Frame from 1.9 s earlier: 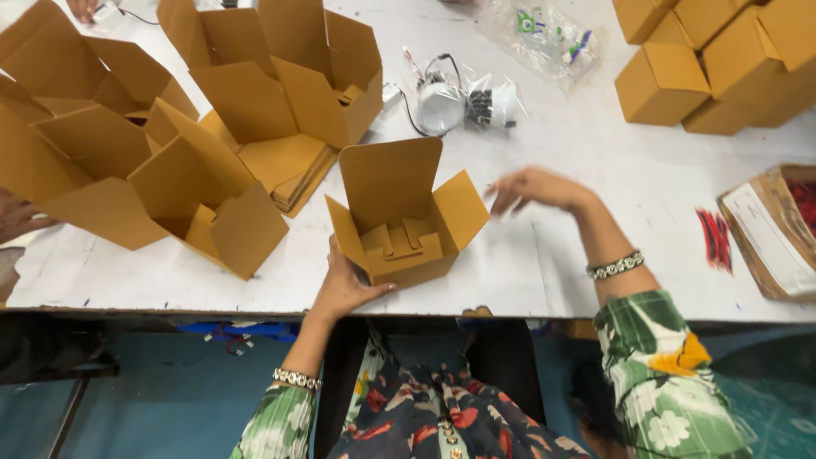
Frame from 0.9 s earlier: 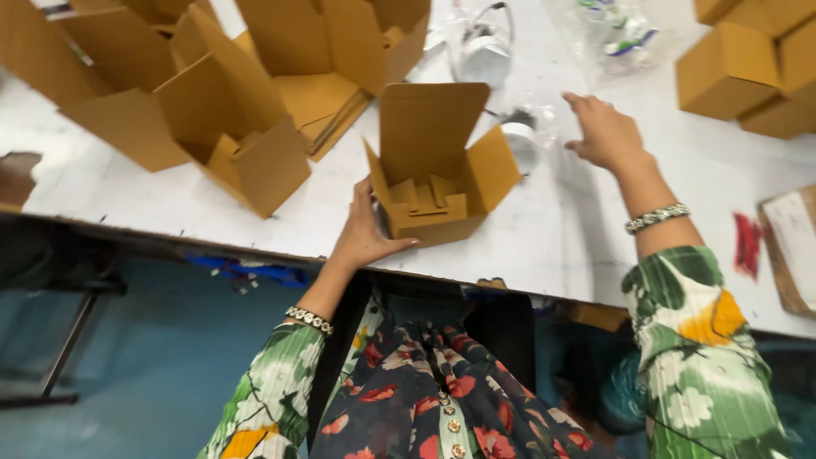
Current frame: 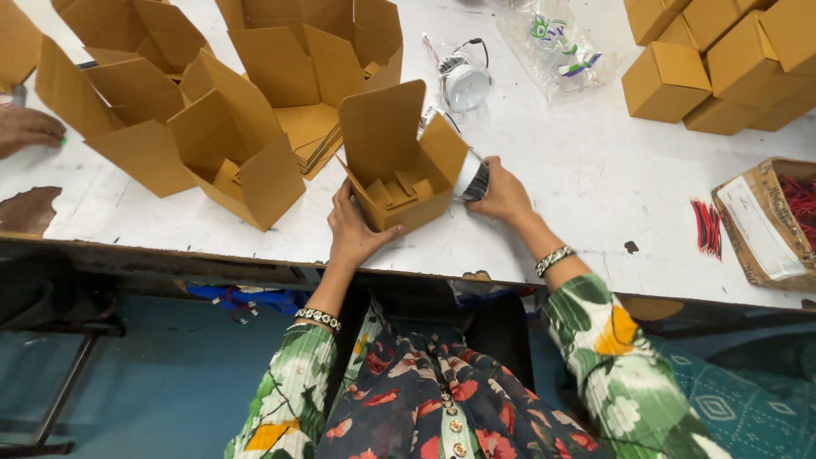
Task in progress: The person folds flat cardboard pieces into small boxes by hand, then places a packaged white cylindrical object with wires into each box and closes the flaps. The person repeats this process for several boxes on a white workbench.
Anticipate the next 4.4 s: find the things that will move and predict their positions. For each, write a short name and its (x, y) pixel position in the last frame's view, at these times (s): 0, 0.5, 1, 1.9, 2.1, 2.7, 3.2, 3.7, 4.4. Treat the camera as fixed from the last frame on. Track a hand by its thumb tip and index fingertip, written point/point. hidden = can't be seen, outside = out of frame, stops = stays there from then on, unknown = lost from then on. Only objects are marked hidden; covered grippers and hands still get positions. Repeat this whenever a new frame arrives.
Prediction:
brown cardboard box: (398, 176) (381, 168) (381, 168) (381, 168) (381, 168) (378, 162) (397, 141) (442, 219) (437, 200)
white cylindrical light with wires: (469, 177) (580, 233) (552, 320) (482, 288) (474, 285) (522, 208) (509, 187) (437, 179) (431, 206)
left hand: (401, 231)/(346, 178) (463, 286)/(454, 254) (499, 240)/(510, 215) (475, 294)/(472, 262) (465, 290)/(462, 260) (407, 210)/(321, 175) (381, 150)/(330, 124) (398, 203)/(393, 195) (394, 212)/(393, 216)
right hand: (468, 207)/(488, 166) (563, 258)/(563, 233) (537, 353)/(549, 318) (461, 306)/(497, 262) (457, 310)/(483, 259) (505, 230)/(556, 172) (491, 214)/(536, 144) (430, 210)/(450, 152) (428, 228)/(409, 180)

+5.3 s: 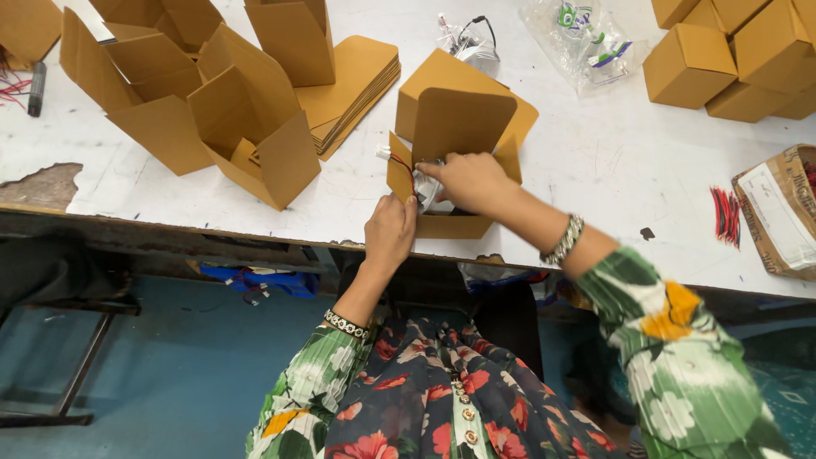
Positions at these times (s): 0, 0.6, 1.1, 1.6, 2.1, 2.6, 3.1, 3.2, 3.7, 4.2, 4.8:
brown cardboard box: (453, 179) (453, 175) (453, 175) (453, 175) (446, 179) (442, 176) (442, 183) (448, 182) (450, 193) (454, 212) (453, 231)
white cylindrical light with wires: (430, 189) (441, 192) (439, 195) (447, 194) (443, 198) (434, 195) (431, 202) (438, 201) (443, 225) (444, 245) (447, 250)
left hand: (413, 198)/(407, 203) (386, 172)/(376, 149) (403, 156)/(408, 154) (424, 167)/(420, 171) (411, 176)/(413, 177) (412, 160)/(406, 139) (397, 144)/(407, 131) (397, 146)/(407, 133) (440, 176)/(430, 159) (454, 203)/(427, 170) (435, 197)/(430, 175)
right hand: (440, 198)/(424, 168) (444, 206)/(445, 181) (514, 201)/(519, 191) (529, 173)/(512, 165) (491, 173)/(478, 154) (489, 152)/(482, 134) (483, 135)/(469, 150) (485, 124)/(471, 150) (456, 172)/(456, 157) (466, 187)/(464, 175) (479, 202)/(489, 166)

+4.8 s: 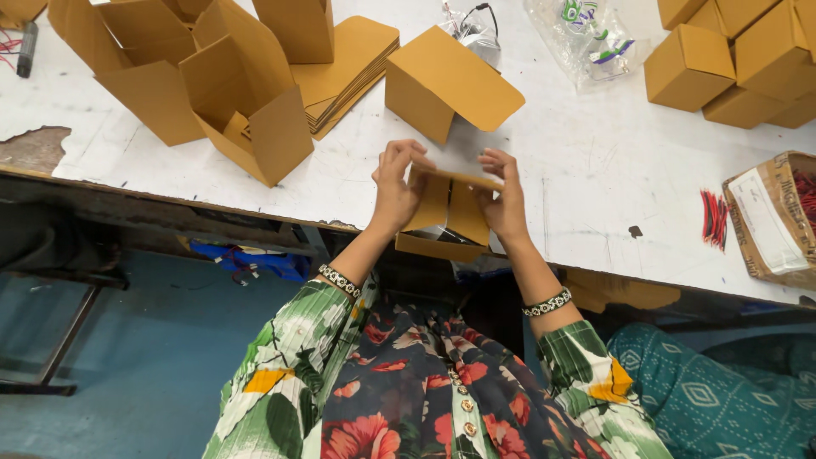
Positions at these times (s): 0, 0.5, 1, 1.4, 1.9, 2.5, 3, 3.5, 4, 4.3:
brown cardboard box: (446, 214) (438, 226) (439, 226) (452, 216) (450, 213) (450, 214) (454, 212) (455, 199) (457, 201) (458, 194)
left hand: (430, 181)/(426, 159) (419, 251)/(419, 210) (428, 254)/(428, 211) (435, 243)/(431, 212) (417, 245)/(427, 231) (417, 263)/(427, 236) (412, 257)/(434, 237) (415, 238)/(433, 209) (420, 241)/(433, 208) (428, 240)/(440, 207)
right hand: (474, 188)/(486, 152) (475, 254)/(468, 216) (453, 268)/(457, 215) (469, 252)/(465, 224) (470, 252)/(463, 227) (464, 265)/(463, 238) (464, 259)/(469, 234) (494, 272)/(471, 241) (467, 385)/(439, 335) (438, 332)/(399, 275)

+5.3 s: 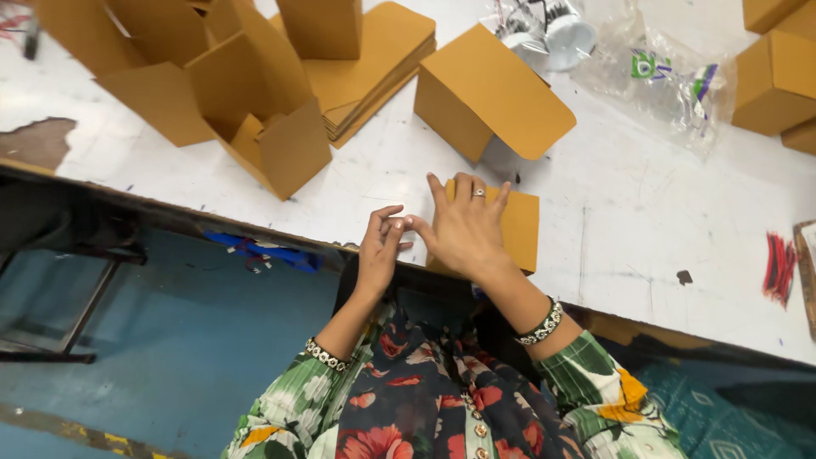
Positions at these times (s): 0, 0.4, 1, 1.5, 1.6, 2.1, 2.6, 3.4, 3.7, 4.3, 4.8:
brown cardboard box: (491, 229) (508, 223) (533, 238) (710, 203) (729, 196) (753, 135) (747, 114) (761, 122) stops
brown cardboard box: (487, 96) (487, 96) (487, 96) (487, 96) (487, 96) (487, 96) (487, 96) (487, 96) (476, 107) (513, 195) (472, 194)
left hand: (400, 222)/(402, 209) (411, 223)/(408, 212) (419, 221)/(417, 214) (418, 219)/(417, 215) (423, 218)/(422, 212) (462, 213)/(456, 208) (466, 221)/(457, 214) (456, 217)/(450, 203) (455, 219)/(451, 206) (458, 238)/(412, 158) (449, 258)/(412, 169)
right hand: (413, 221)/(436, 175) (411, 212)/(433, 171) (512, 285)/(531, 219) (664, 234)/(741, 221) (674, 227)/(744, 216) (701, 147)/(763, 150) (702, 139)/(768, 131) (552, 130)/(559, 93) (517, 182)/(515, 126) (532, 121)/(533, 105) (498, 130)/(499, 117)

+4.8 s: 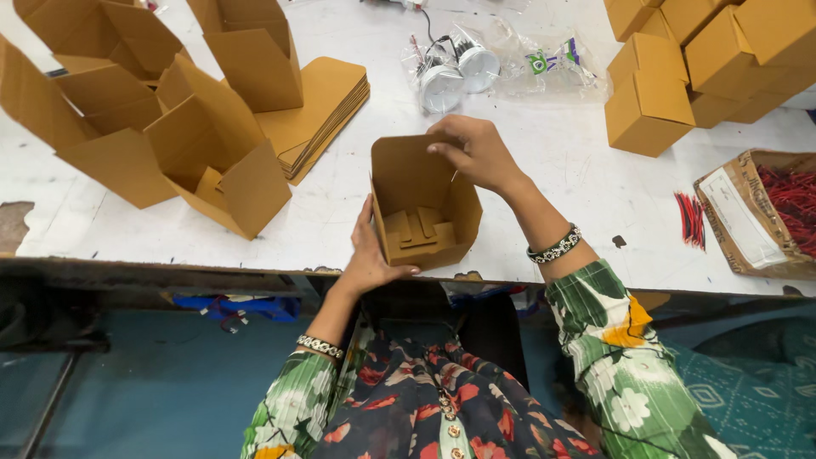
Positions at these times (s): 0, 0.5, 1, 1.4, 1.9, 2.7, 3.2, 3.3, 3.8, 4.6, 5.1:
brown cardboard box: (425, 210) (414, 201) (421, 200) (410, 198) (413, 200) (418, 191) stops
white cylindrical light with wires: (440, 84) (440, 84) (444, 82) (472, 160) (467, 161) (569, 104) (397, 210) (402, 206) (411, 216) (412, 213) (407, 218)
left hand: (416, 275)/(365, 198) (417, 259)/(360, 200) (420, 257)/(365, 195) (418, 256)/(363, 197) stops
right hand: (433, 149)/(432, 138) (459, 129)/(469, 96) (454, 104)/(447, 95) (505, 190)/(489, 133) (484, 184)/(458, 139) (530, 157)/(541, 121) (438, 222)/(422, 182) (433, 228)/(420, 188) (437, 221)/(421, 184) (500, 235)/(514, 228) (437, 211)/(441, 176)

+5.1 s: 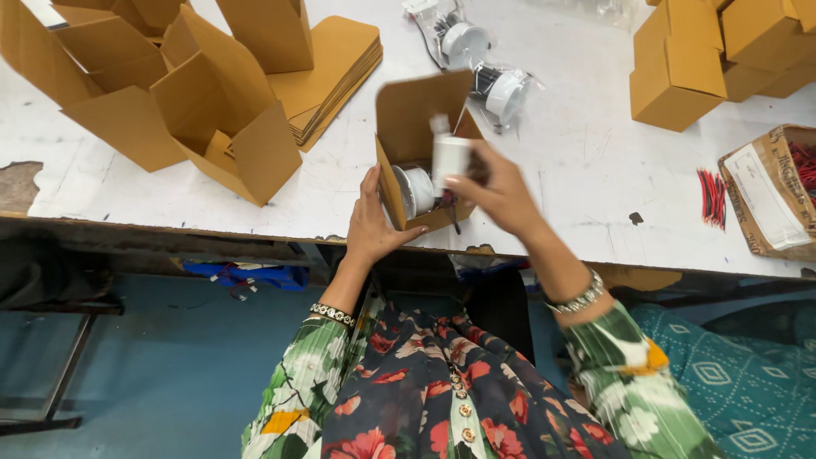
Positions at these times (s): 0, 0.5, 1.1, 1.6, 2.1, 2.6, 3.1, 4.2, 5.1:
right hand: (452, 183)/(457, 147) (410, 183)/(416, 159) (410, 197)/(408, 190) (403, 203)/(412, 189) (411, 162)/(396, 151) (428, 175)/(404, 161) (425, 211)/(408, 175) (447, 195)/(446, 199) (415, 237)/(416, 222)

